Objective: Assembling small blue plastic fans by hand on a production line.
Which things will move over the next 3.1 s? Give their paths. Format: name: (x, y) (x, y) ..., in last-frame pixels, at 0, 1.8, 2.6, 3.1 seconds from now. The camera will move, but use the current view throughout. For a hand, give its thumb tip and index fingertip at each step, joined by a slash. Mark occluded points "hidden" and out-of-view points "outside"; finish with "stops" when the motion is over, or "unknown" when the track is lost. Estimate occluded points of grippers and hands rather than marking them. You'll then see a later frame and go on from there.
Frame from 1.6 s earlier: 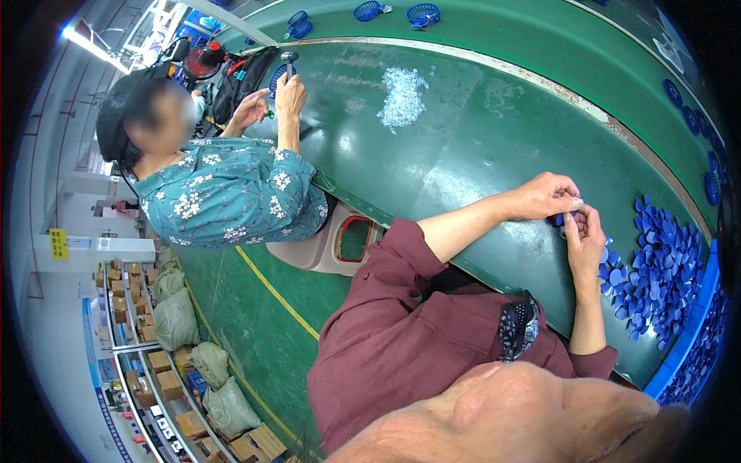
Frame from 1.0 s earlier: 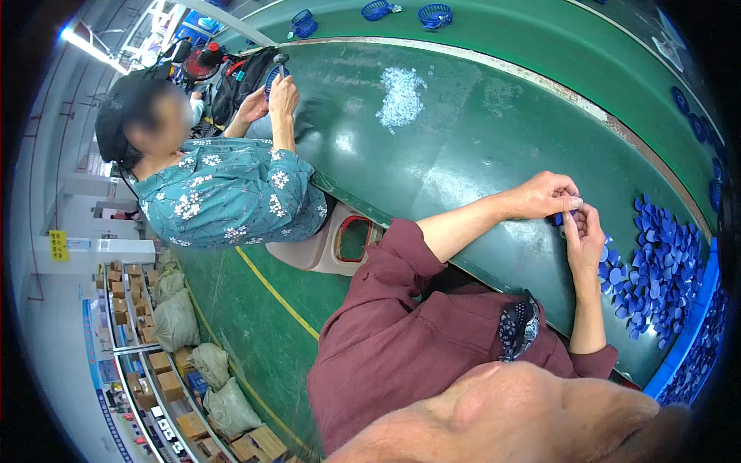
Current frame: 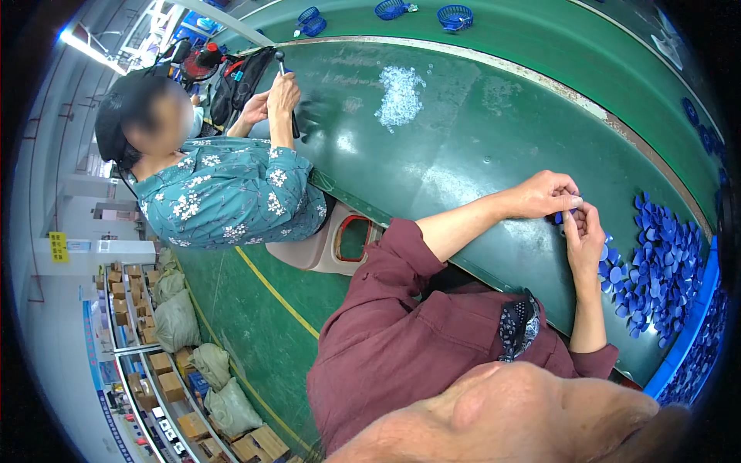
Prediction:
blue round fan cage housing: (455, 17) (455, 17) (455, 17) (527, 36)
left hand: (577, 204)/(576, 200) (577, 206)/(575, 201) (572, 197)/(573, 192) (517, 36)/(501, 38)

